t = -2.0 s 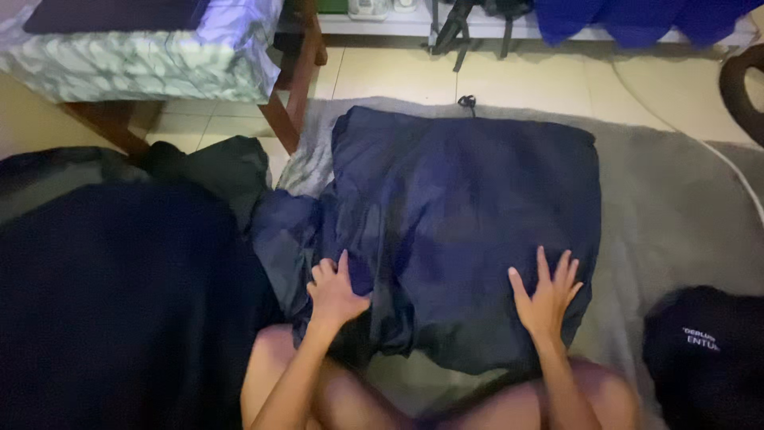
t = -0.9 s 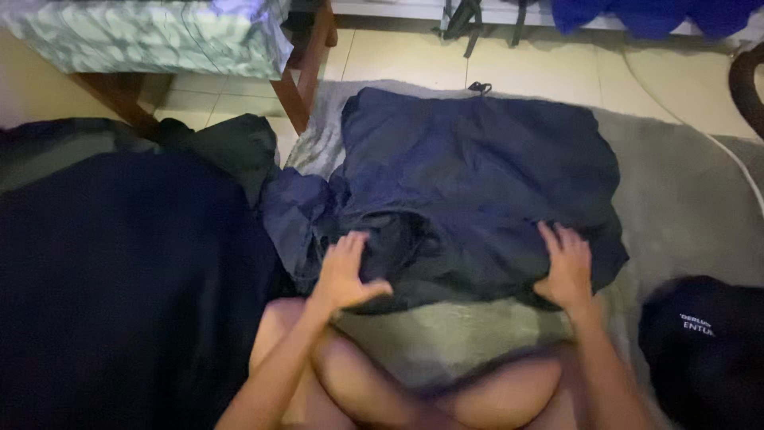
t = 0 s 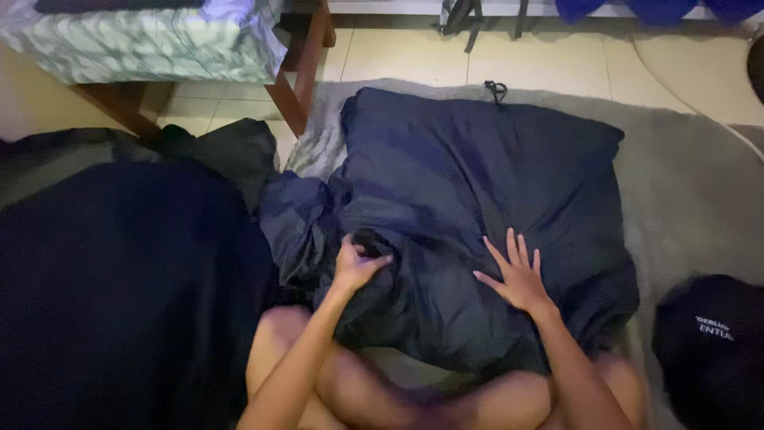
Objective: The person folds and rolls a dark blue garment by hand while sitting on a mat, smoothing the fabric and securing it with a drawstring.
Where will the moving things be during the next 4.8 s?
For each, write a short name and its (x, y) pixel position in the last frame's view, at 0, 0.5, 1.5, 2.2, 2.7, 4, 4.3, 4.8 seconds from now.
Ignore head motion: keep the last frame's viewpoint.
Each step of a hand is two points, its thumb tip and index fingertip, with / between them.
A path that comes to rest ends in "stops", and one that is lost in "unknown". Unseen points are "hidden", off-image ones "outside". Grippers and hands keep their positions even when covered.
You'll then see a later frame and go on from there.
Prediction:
dark blue drawstring garment: (477, 227) (481, 218) (460, 194) (455, 201) (469, 222) (457, 221) stops
left hand: (389, 261)/(352, 235) (390, 298)/(365, 241) (359, 292)/(361, 232) (332, 256)/(315, 228) (397, 324)/(364, 255) (368, 275)/(347, 242) (370, 275)/(348, 242) (373, 271)/(347, 241)
right hand: (475, 275)/(484, 240) (393, 218)/(394, 206) (414, 84)/(427, 76) (404, 219)/(397, 196) (451, 345)/(444, 272) (574, 270)/(570, 251) (552, 271)/(545, 271) (589, 261)/(593, 278)

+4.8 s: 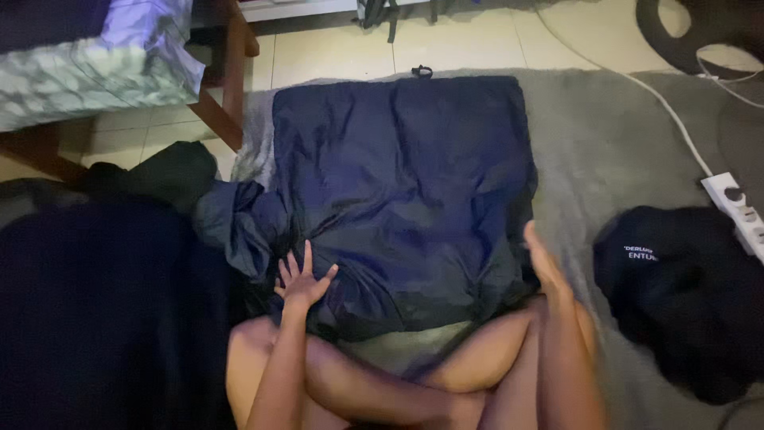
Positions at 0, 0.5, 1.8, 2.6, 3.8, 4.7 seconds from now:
left hand: (336, 266)/(306, 243) (284, 276)/(239, 288) (338, 305)/(324, 255) (300, 248)/(282, 223) (312, 328)/(326, 270) (261, 322)/(270, 290)
right hand: (524, 214)/(533, 230) (523, 258)/(525, 255) (460, 303)/(455, 235) (497, 231)/(496, 204) (495, 295)/(461, 253) (486, 314)/(472, 247)

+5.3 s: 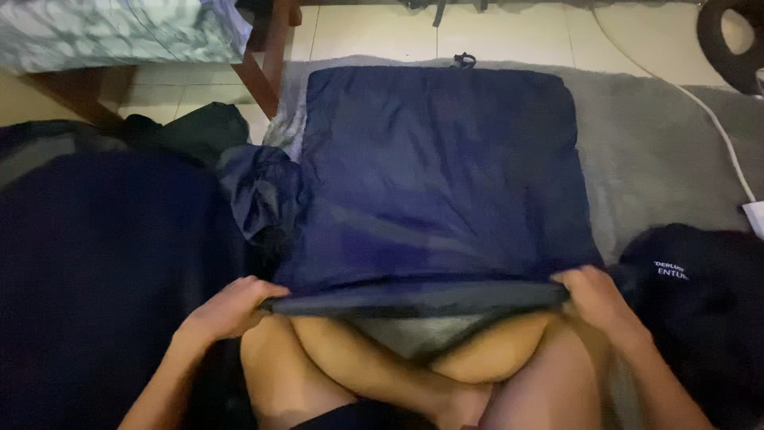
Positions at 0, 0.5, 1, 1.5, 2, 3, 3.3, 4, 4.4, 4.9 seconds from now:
dark blue drawstring garment: (442, 191) (440, 215) (441, 184) stops
left hand: (261, 312)/(290, 301) (274, 230)/(261, 233) (361, 211)/(350, 182) (326, 205)/(320, 186) (303, 213)/(289, 201) (356, 216)/(333, 190) (364, 189)/(341, 162) (379, 185)/(356, 151) (434, 207)/(410, 159) (407, 202)/(394, 164)
right hand: (570, 306)/(552, 279) (622, 237)/(631, 232) (509, 194)/(528, 170) (514, 214)/(531, 189) (544, 226)/(578, 206) (494, 219)/(510, 191) (489, 192)/(506, 158) (484, 185)/(502, 144) (442, 201)/(456, 160) (457, 192)/(468, 157)

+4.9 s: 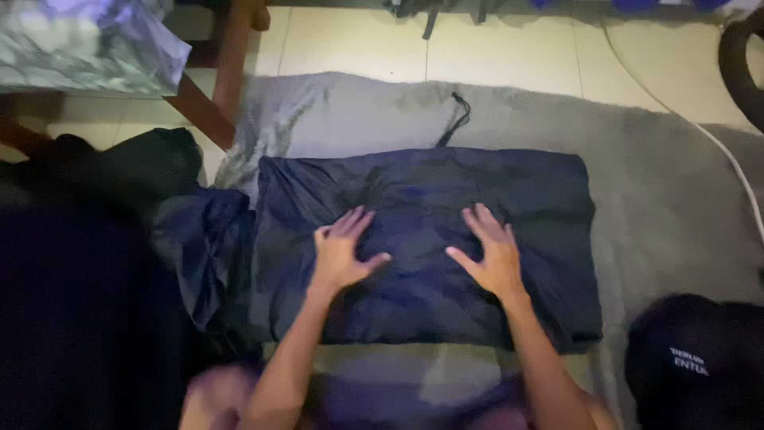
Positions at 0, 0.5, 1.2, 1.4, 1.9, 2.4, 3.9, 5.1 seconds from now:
dark blue drawstring garment: (426, 247) (431, 252) (426, 252) (432, 253) (426, 252) (429, 250) (320, 246) (414, 265)
left hand: (388, 262)/(374, 214) (355, 251)/(331, 211) (349, 294)/(333, 263) (356, 302)/(334, 263) (416, 322)/(404, 285) (390, 300)/(362, 266) (257, 285)/(233, 258) (377, 337)/(392, 307)
right hand: (447, 253)/(462, 211) (455, 267)/(474, 224) (512, 295)/(544, 272) (529, 297)/(578, 281) (538, 300)/(587, 308) (566, 296)/(567, 284) (350, 264)/(376, 223) (439, 279)/(468, 227)

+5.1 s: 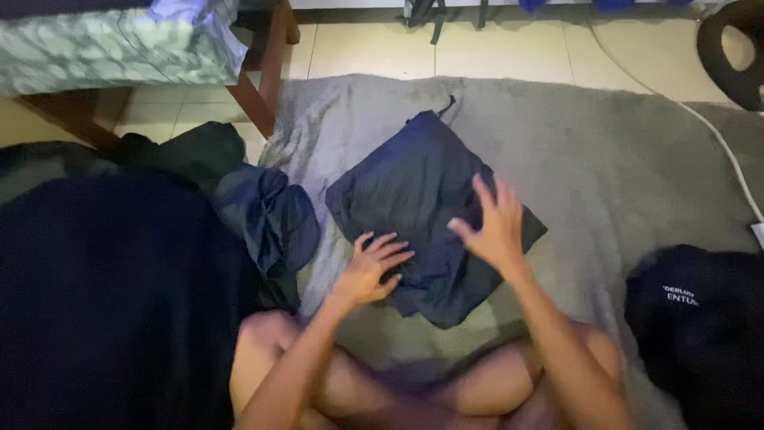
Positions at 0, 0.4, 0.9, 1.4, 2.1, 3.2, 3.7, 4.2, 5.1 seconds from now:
dark blue drawstring garment: (430, 215) (437, 210) (439, 203) (442, 204) (436, 211) (446, 215) (436, 209) stops
left hand: (400, 279)/(412, 254) (367, 230)/(388, 216) (373, 239)/(381, 208) (388, 198)/(387, 198) (373, 250)/(377, 240) (397, 177)/(388, 139) (401, 293)/(384, 220) (379, 277)/(401, 241) (432, 253)/(404, 195)
right hand: (451, 224)/(474, 179) (417, 293)/(425, 249) (462, 267)/(448, 238) (441, 276)/(431, 245) (474, 273)/(446, 247) (442, 251)/(491, 250) (475, 209)/(486, 172) (468, 241)/(478, 215) (446, 239)/(470, 205)

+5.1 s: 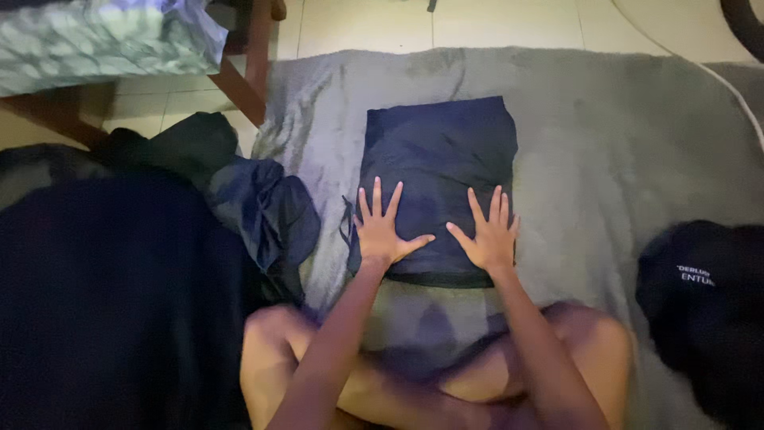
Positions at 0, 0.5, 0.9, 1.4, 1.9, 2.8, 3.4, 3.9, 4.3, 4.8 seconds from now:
dark blue drawstring garment: (436, 193) (439, 191) (442, 195) (438, 183) (440, 208) (443, 221) (440, 218) (439, 218) (439, 215) (439, 222)
left hand: (433, 241)/(402, 183) (431, 236)/(407, 195) (393, 296)/(410, 251) (399, 248)/(403, 237) (396, 267)/(400, 259) (404, 262)/(401, 256) (411, 303)/(405, 251) (425, 299)/(401, 251) (422, 277)/(395, 254) (425, 266)/(395, 257)
right hand: (448, 226)/(472, 189) (451, 224)/(473, 195) (457, 296)/(446, 249) (466, 267)/(460, 237) (471, 271)/(466, 253) (450, 299)/(454, 262) (448, 277)/(448, 262) (451, 275)/(448, 265) (456, 282)/(451, 239) (447, 277)/(457, 252)

